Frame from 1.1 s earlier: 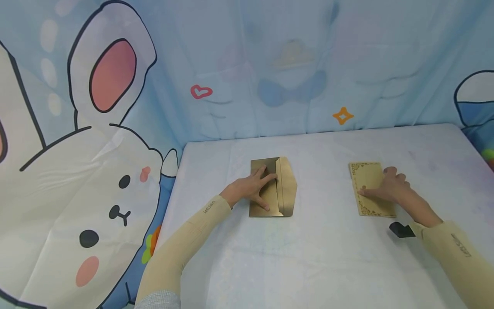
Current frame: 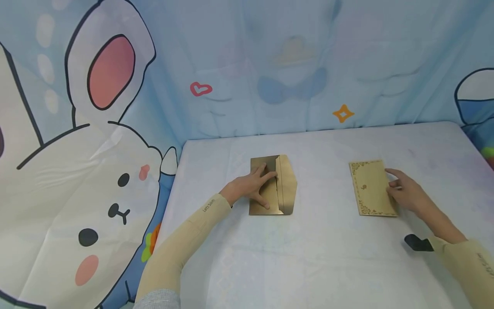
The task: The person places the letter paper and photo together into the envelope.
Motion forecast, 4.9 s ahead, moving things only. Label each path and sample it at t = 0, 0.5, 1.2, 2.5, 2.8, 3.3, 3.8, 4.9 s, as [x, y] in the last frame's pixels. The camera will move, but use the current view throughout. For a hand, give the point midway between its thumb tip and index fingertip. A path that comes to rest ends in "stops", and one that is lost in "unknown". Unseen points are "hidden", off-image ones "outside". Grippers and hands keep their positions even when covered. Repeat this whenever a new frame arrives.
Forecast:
cream letter paper with ornate border, stacked with photo: [373, 188] [366, 188] [340, 186] [316, 182] [312, 183] [305, 183] [300, 183] [291, 183]
right hand: [397, 177] [391, 178] [363, 176] [339, 172] [335, 173] [328, 172] [322, 172] [314, 173]

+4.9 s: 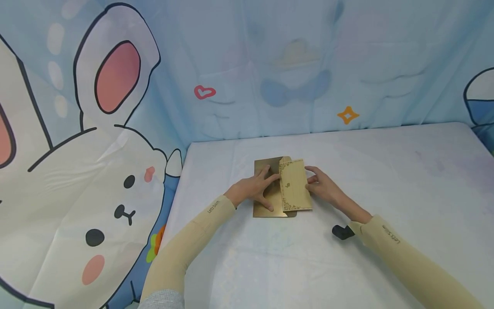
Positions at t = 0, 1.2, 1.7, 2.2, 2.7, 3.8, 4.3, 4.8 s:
cream letter paper with ornate border, stacked with photo: [295, 185] [295, 185] [293, 185] [289, 186] [287, 186] [284, 187] [283, 187] hidden
right hand: [318, 175] [318, 174] [317, 175] [310, 175] [306, 177] [301, 178] [296, 179] [295, 179]

